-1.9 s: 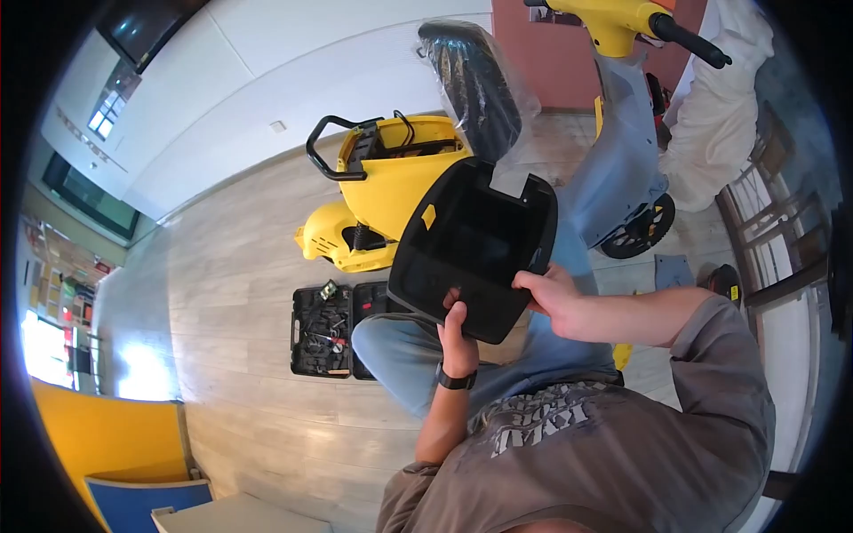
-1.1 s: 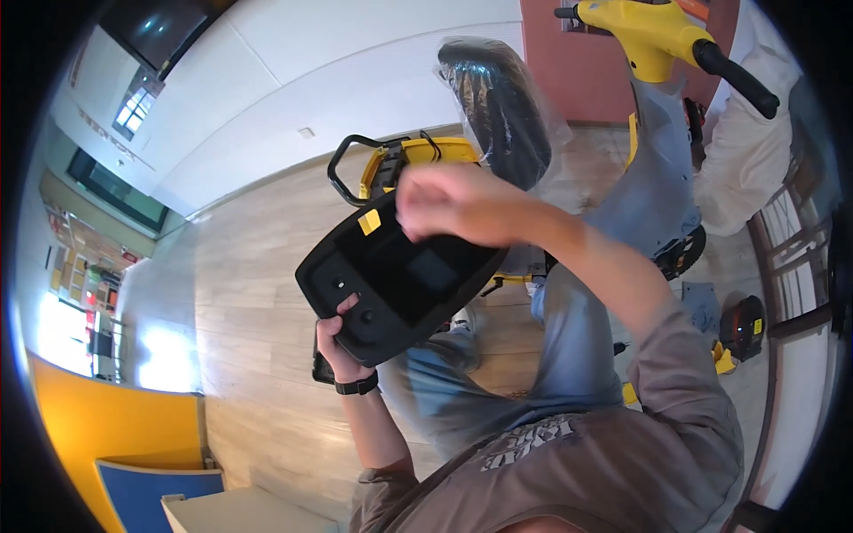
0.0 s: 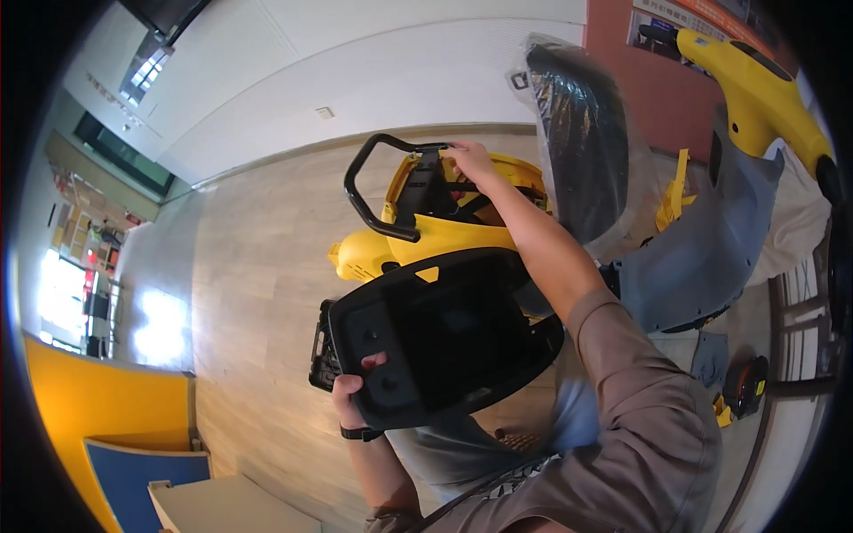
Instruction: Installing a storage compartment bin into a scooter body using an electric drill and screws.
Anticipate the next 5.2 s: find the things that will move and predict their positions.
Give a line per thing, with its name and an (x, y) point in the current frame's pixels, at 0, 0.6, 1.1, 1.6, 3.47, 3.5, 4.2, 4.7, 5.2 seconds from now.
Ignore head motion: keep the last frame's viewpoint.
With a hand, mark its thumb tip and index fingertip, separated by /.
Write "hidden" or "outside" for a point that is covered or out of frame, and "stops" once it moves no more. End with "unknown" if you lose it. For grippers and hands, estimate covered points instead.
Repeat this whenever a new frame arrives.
black plastic storage bin: (444, 336) (440, 335) (447, 323) (436, 309) (421, 290) (425, 289) (412, 287) (420, 284) (440, 289)
black power cable with plug: (449, 149) (453, 102) (423, 232) (439, 241) (434, 238) (438, 238) (447, 227) (450, 228) (423, 237)
left hand: (348, 381)/(371, 354) (364, 379)/(381, 352) (351, 355)/(377, 334) (327, 307)/(357, 294) (344, 262)/(333, 262) (345, 262)/(322, 258) (434, 222)/(425, 239) (435, 229)/(436, 238) (405, 228)/(409, 232)
right hand: (443, 153)/(445, 148) (438, 130)/(434, 124) (440, 228)/(434, 222) (451, 230)/(447, 225) (456, 250)/(447, 214) (456, 252)/(447, 215) (457, 243)/(450, 209) stops

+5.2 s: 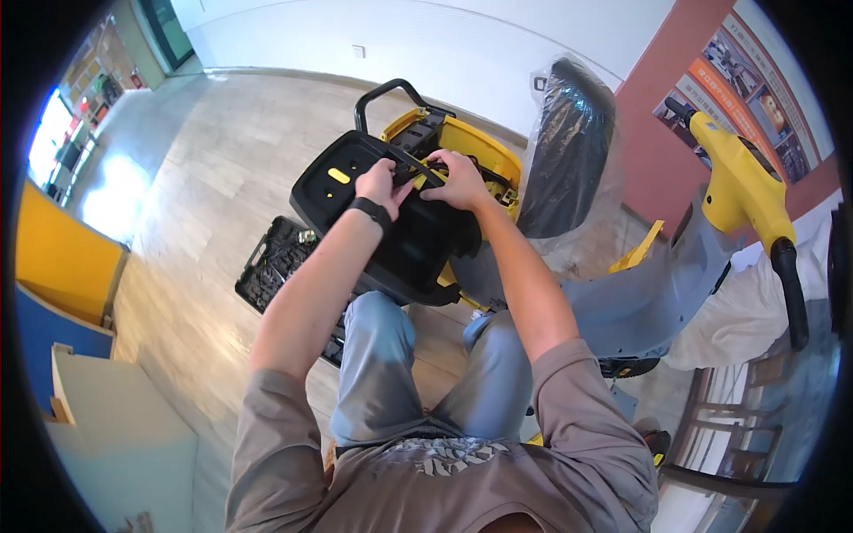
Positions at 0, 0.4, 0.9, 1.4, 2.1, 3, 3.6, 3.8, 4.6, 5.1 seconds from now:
black plastic storage bin: (397, 227) (394, 222) (382, 216) (379, 216) (413, 155) (428, 128) (433, 102) (427, 98) (457, 95) (478, 102)
black power cable with plug: (404, 173) (412, 177) (417, 177) (407, 168) (433, 93) hidden hidden hidden hidden hidden
left hand: (392, 160)/(393, 166) (395, 185)/(390, 181) (394, 286)/(392, 273) (388, 273)/(392, 271) (414, 215)/(429, 193) (465, 87)/(508, 69) (480, 51)/(530, 46) (470, 42)/(515, 34) (477, 32)/(512, 21) (507, 52)/(541, 36)
right hand: (426, 194)/(431, 162) (426, 193)/(433, 162) (423, 193)/(433, 163) (397, 199)/(398, 162) (414, 97)/(428, 101) (488, 70)/(490, 66) (484, 28)/(490, 25) (485, 24)/(490, 22) (508, 32)/(498, 11) (491, 22)/(489, 15)

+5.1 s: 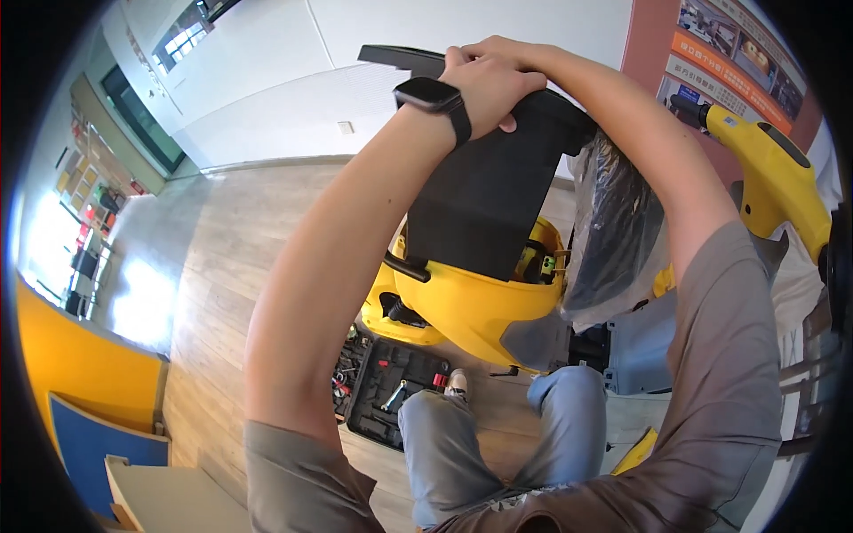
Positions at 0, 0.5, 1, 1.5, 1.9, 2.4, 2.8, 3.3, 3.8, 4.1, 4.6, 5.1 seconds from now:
black plastic storage bin: (486, 180) (500, 188) (517, 188) (523, 201) (507, 194) (502, 192) (489, 195) (488, 194) (489, 184) (485, 183) stops
black power cable with plug: hidden hidden hidden (496, 71) (495, 82) (492, 97) (503, 104) (496, 117) (513, 118) (504, 122) (503, 124) (467, 114)
left hand: (503, 117)/(535, 86) (524, 119)/(554, 94) (532, 115)/(556, 92) (539, 133)/(561, 117) (524, 130)/(549, 109) (511, 171)/(527, 139) (490, 180)/(503, 152) (485, 196)/(504, 167) (503, 214)/(524, 194) (498, 214)/(521, 195) (488, 224)/(504, 206) (479, 228)/(492, 209)
right hand: (470, 78)/(465, 69) (492, 78)/(480, 71) (488, 66)/(486, 68) (515, 80)/(500, 72) (512, 77)/(501, 77) (509, 91)/(501, 84) (509, 100)/(506, 88) (495, 108)/(501, 95) (522, 108)/(529, 96) (515, 110)/(523, 98) (510, 115)/(520, 110) (532, 149)/(539, 119)

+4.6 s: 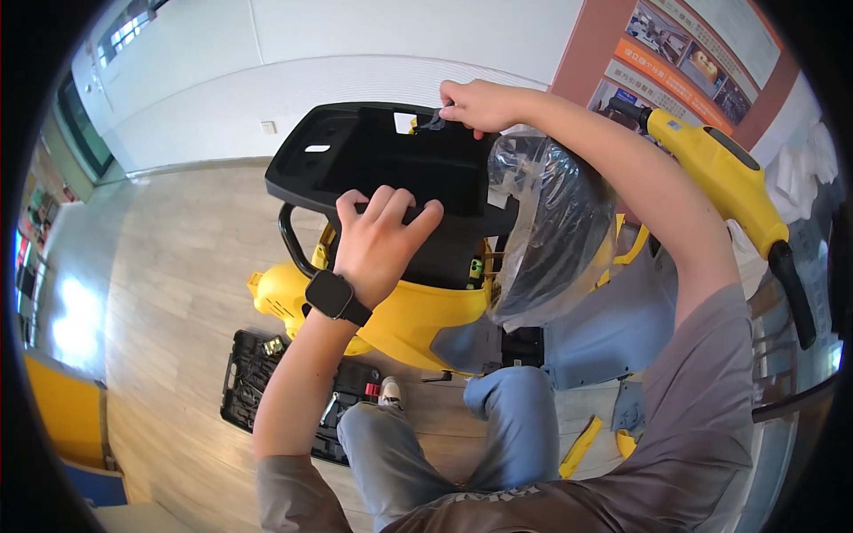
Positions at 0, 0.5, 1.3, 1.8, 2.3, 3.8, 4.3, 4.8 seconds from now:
black plastic storage bin: (407, 187) (403, 184) (398, 183) (400, 183) (400, 188) (418, 215) (413, 227) (405, 237)
black power cable with plug: (433, 121) (395, 110) stops
plastic-wrapped scooter seat: (550, 227) (550, 227) (564, 235) (569, 225) (563, 225) (560, 221) (555, 224) (553, 221)
left hand: (412, 230)/(431, 210) (403, 233)/(418, 213) (394, 227)/(408, 206) (400, 228)/(412, 207) (396, 228)/(412, 210) (419, 258)/(438, 237) (401, 264)/(419, 249) (444, 291)/(422, 280)
right hand: (441, 113)/(451, 107) (462, 148)/(470, 118) (507, 166)/(509, 157) (498, 154)/(492, 143) (523, 145)/(524, 134) (518, 142)/(503, 124) stops

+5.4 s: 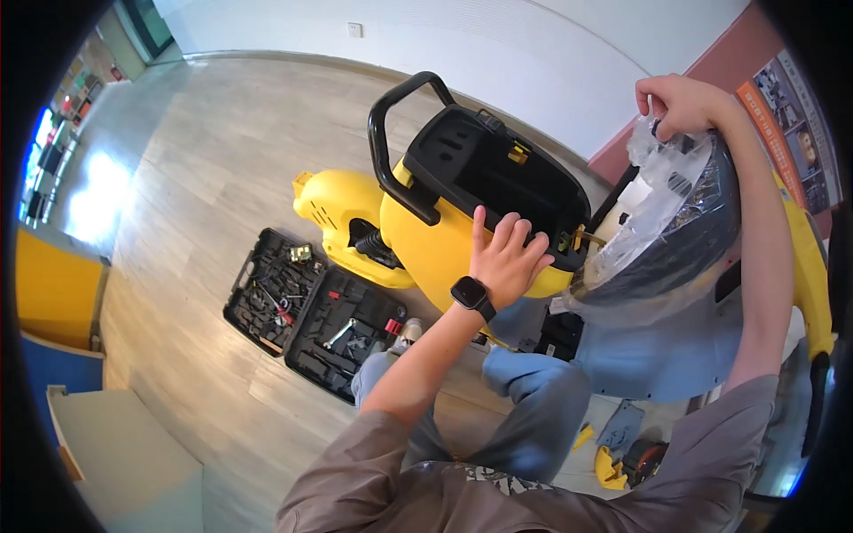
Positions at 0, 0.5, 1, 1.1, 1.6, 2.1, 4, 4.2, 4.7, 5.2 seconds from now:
black plastic storage bin: (496, 184) (502, 179) (489, 171) (493, 168) (496, 171) (491, 174) (482, 170) (477, 165) (519, 181) (517, 185)
black power cable with plug: (493, 125) (503, 120) (513, 116) (548, 114) (560, 123) (559, 113) (448, 80) (426, 78) stops
plastic-wrapped scooter seat: (662, 220) (672, 193) stops
left hand: (545, 256)/(540, 243) (546, 254)/(541, 235) (542, 257)/(541, 239) (543, 259)/(541, 240) (547, 266)/(545, 244) (551, 269)/(543, 243) (537, 255)/(513, 210) (518, 250)/(503, 213) (511, 249)/(500, 215) (514, 255)/(483, 224)
right hand: (668, 137)/(655, 111) (490, 106)/(497, 85) (505, 128)/(518, 116) (534, 119)/(547, 121) (543, 128)/(556, 122) (546, 118)/(556, 108) (485, 102)/(488, 97) (504, 178)/(508, 161) (534, 280)/(564, 259) (500, 283)/(538, 253)

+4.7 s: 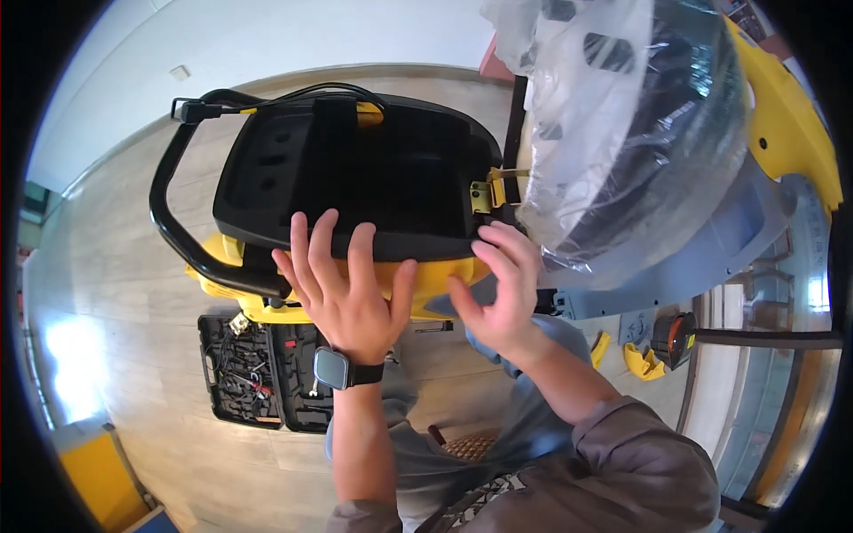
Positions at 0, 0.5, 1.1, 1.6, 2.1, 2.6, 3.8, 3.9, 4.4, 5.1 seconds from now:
black plastic storage bin: (360, 176) (367, 175) (357, 178) (399, 168) (415, 226) stops
black cordless drill: hidden hidden hidden hidden (626, 410) (517, 376) (562, 381) (567, 382) (619, 380) (585, 366)
left hand: (405, 258)/(367, 226) (407, 272)/(354, 246) (413, 264)/(364, 244) (388, 247)/(356, 220) (359, 250)/(308, 208) (340, 244)/(311, 210) (424, 236)/(403, 207) (392, 245)/(373, 217) (406, 234)/(388, 203) (434, 277)/(411, 250)
right hand: (455, 278)/(479, 243) (418, 294)/(444, 243) (418, 293)/(452, 238) (416, 292)/(442, 227) (572, 379)/(582, 369) (506, 402)/(512, 393) (556, 381)/(569, 383) (557, 387)/(570, 380) (603, 396)/(611, 385) (579, 386)/(585, 368)

